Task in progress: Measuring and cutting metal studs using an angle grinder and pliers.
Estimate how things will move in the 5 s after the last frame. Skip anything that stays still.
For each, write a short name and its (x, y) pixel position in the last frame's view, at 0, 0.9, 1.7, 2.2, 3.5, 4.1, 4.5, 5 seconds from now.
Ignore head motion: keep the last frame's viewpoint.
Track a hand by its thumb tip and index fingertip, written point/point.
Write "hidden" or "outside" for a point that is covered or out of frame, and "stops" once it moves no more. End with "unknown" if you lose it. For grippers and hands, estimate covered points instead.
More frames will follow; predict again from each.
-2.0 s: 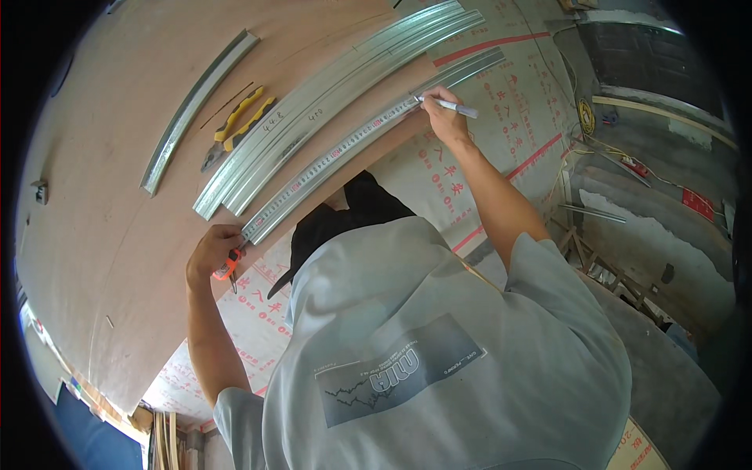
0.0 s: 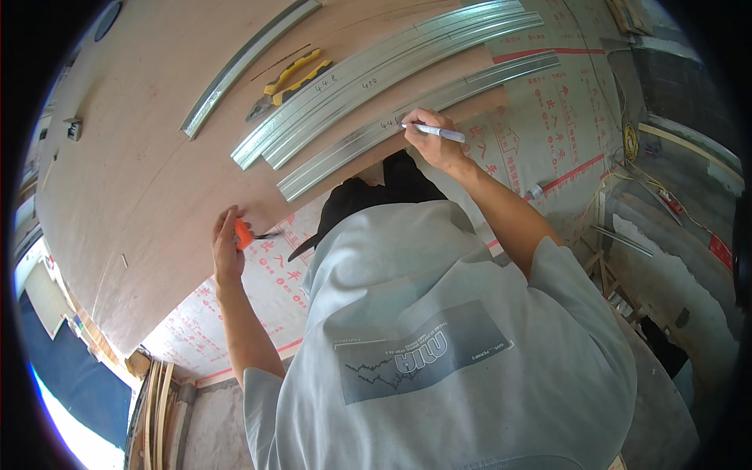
orange tape measure: (241, 233) (213, 209) stops
white marker pen: (436, 132) (368, 148) (376, 106) (456, 31) (409, 20) (348, 20) stops
red and black angle grinder: hidden outside outside outside outside outside (612, 68) (608, 112)
long silver metal stud: (358, 68) (358, 68) (358, 68) (358, 68) (358, 68) (384, 58) (392, 41) (392, 41)
left hand: (231, 212)/(238, 206) (353, 147)/(344, 157) (390, 89)/(386, 103) (394, 76)/(420, 84) (382, 18)/(384, 19) (380, 85)/(379, 75) (526, 141)/(519, 130) (612, 103)/(602, 104)
right hand: (406, 125)/(408, 122) (375, 157)/(375, 147) (405, 81)/(398, 74) outside outside outside (598, 97)/(604, 96) (610, 163)/(590, 149)

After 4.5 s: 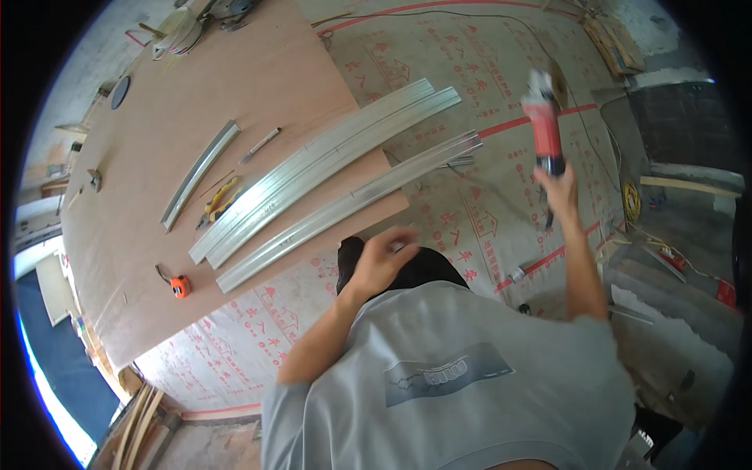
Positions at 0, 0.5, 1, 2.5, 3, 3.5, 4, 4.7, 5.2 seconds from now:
red and black angle grinder: (545, 129) (511, 199) (464, 176) (504, 190) (386, 136) (379, 137) stops
long silver metal stud: (300, 159) (300, 159) (300, 159) (321, 155) (312, 165) stops
left hand: (415, 250)/(415, 237) (521, 184)/(516, 186) (465, 146)/(466, 147) (311, 177)/(304, 155) (363, 148)/(359, 131) (358, 140)/(352, 141) (361, 140)/(359, 136) (363, 135)/(359, 137) (366, 153)/(358, 139)
right hand: (536, 170)/(548, 166) (534, 258)/(506, 244) (503, 239)/(481, 218) (478, 227)/(492, 205) (388, 182)/(405, 161) stops

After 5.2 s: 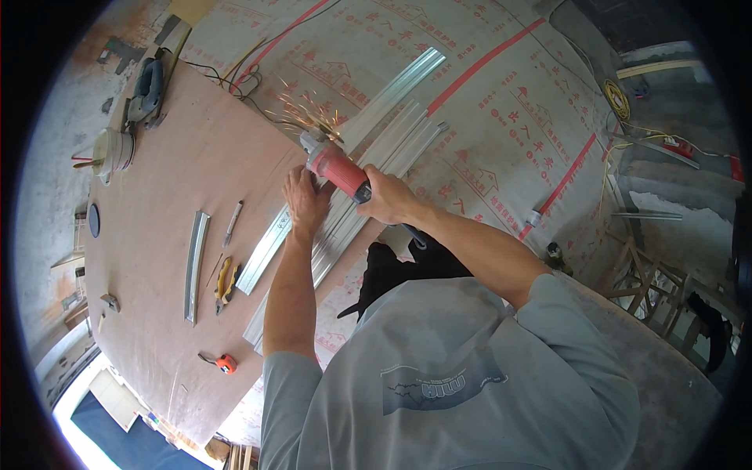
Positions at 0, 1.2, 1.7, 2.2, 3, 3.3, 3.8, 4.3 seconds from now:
red and black angle grinder: (337, 168) (339, 170) (343, 173) (348, 171) (411, 141) (393, 153) (414, 154) (457, 169)
long silver metal stud: (283, 223) (279, 223) (280, 225) (268, 236) (298, 208) (312, 222) (291, 239) (271, 199)
left hand: (332, 183)/(317, 174) (330, 181)/(311, 161) (331, 183)/(309, 162) (321, 179)/(303, 161) (291, 132)/(250, 142) (320, 143)/(275, 144) (288, 174)/(249, 184) (279, 212)/(263, 204)
right hand: (362, 208)/(369, 180) (365, 210)/(372, 183) (368, 214)/(376, 187) (374, 215)/(377, 189) (474, 232)/(399, 196) (458, 233)/(387, 201) (467, 201)/(419, 202) (486, 217)/(445, 190)

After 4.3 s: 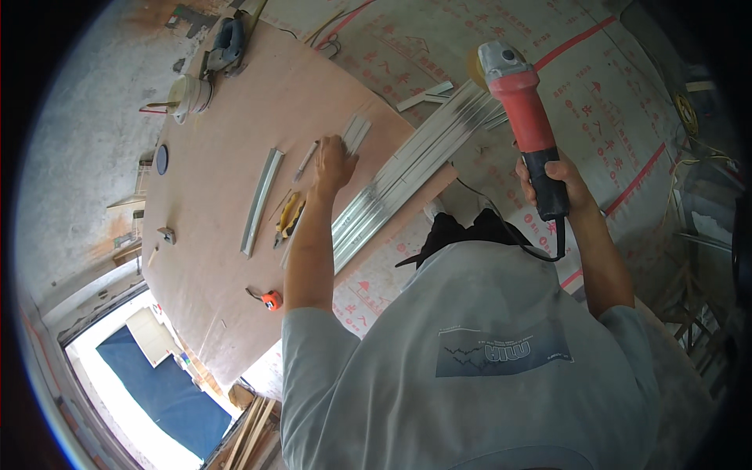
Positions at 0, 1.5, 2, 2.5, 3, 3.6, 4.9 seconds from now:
red and black angle grinder: (525, 121) (425, 131) (425, 131) (427, 131) (431, 134) (434, 137) (466, 127)
long silver metal stud: (349, 141) (328, 190) stops
long silver metal stud: (397, 167) (371, 175) (367, 176) (368, 176) (366, 182) (365, 182) (358, 178)
left hand: (355, 156)/(341, 147) (402, 136)/(396, 132) (406, 134)/(399, 133) (407, 135)/(403, 136) (408, 136)/(400, 133) (403, 147)/(401, 131) (403, 141)/(389, 119)
right hand: (550, 165)/(514, 143) (448, 169)/(454, 145) (449, 169)/(456, 145) (450, 170)/(455, 143) (453, 174)/(457, 144) (454, 176)/(461, 151) (474, 175)/(474, 154)

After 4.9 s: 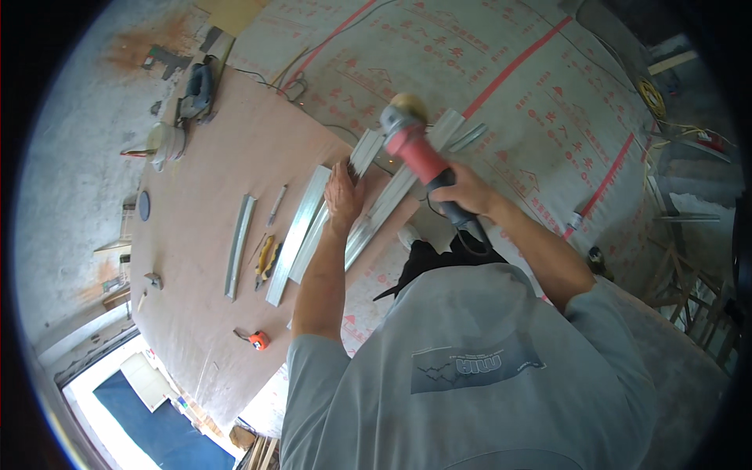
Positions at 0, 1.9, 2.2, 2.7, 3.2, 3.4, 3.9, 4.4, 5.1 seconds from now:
red and black angle grinder: (421, 156) (403, 178) (404, 182) (405, 182) (408, 184) (411, 184) (417, 187) (418, 190) (467, 175)
long silver metal stud: (323, 219) (295, 240) stops
long silver metal stud: (385, 203) (381, 196) (387, 197) (387, 196) (384, 196) (387, 195) (388, 192) (387, 193) (364, 208)
left hand: (365, 177)/(349, 157) (384, 189)/(373, 174) (381, 185)/(377, 183) (383, 184)/(379, 184) (393, 192)/(382, 181) (401, 195)/(385, 177) (400, 195)/(388, 175) (396, 197)/(384, 176) (399, 183)/(379, 166)
right hand: (433, 202)/(432, 181) (430, 215)/(435, 186) (427, 218)/(432, 191) (429, 218)/(434, 194) (426, 220)/(434, 198) (428, 221)/(436, 198) (435, 225)/(440, 199) (440, 231)/(446, 204) (493, 215)/(473, 203)

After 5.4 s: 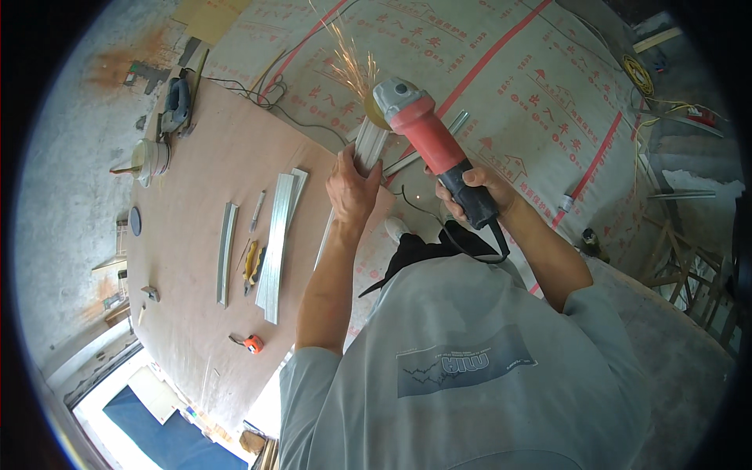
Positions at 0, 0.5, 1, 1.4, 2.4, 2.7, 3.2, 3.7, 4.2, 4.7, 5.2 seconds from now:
red and black angle grinder: (431, 141) (471, 147) (320, 268) (341, 363) (353, 314) (349, 317) (349, 320) (340, 334) (331, 316) stops
long silver metal stud: (342, 194) (330, 229) (331, 236) (333, 239) (328, 270) (325, 270) stops
left hand: (378, 166)/(354, 147) (366, 191)/(345, 174) (330, 267)/(328, 244) (330, 368)/(329, 353) (333, 322)/(342, 310) (327, 325)/(336, 318) (330, 331)/(336, 322) (322, 343)/(330, 333) (320, 326)/(322, 319) stops
right hand: (469, 176)/(432, 174) (501, 183)/(475, 181) (385, 279)/(343, 240) (342, 242)/(320, 227) (333, 264)/(324, 266) (332, 267)/(323, 266) (332, 268)/(323, 267) (331, 268)/(321, 265) (321, 279)/(324, 271) stops

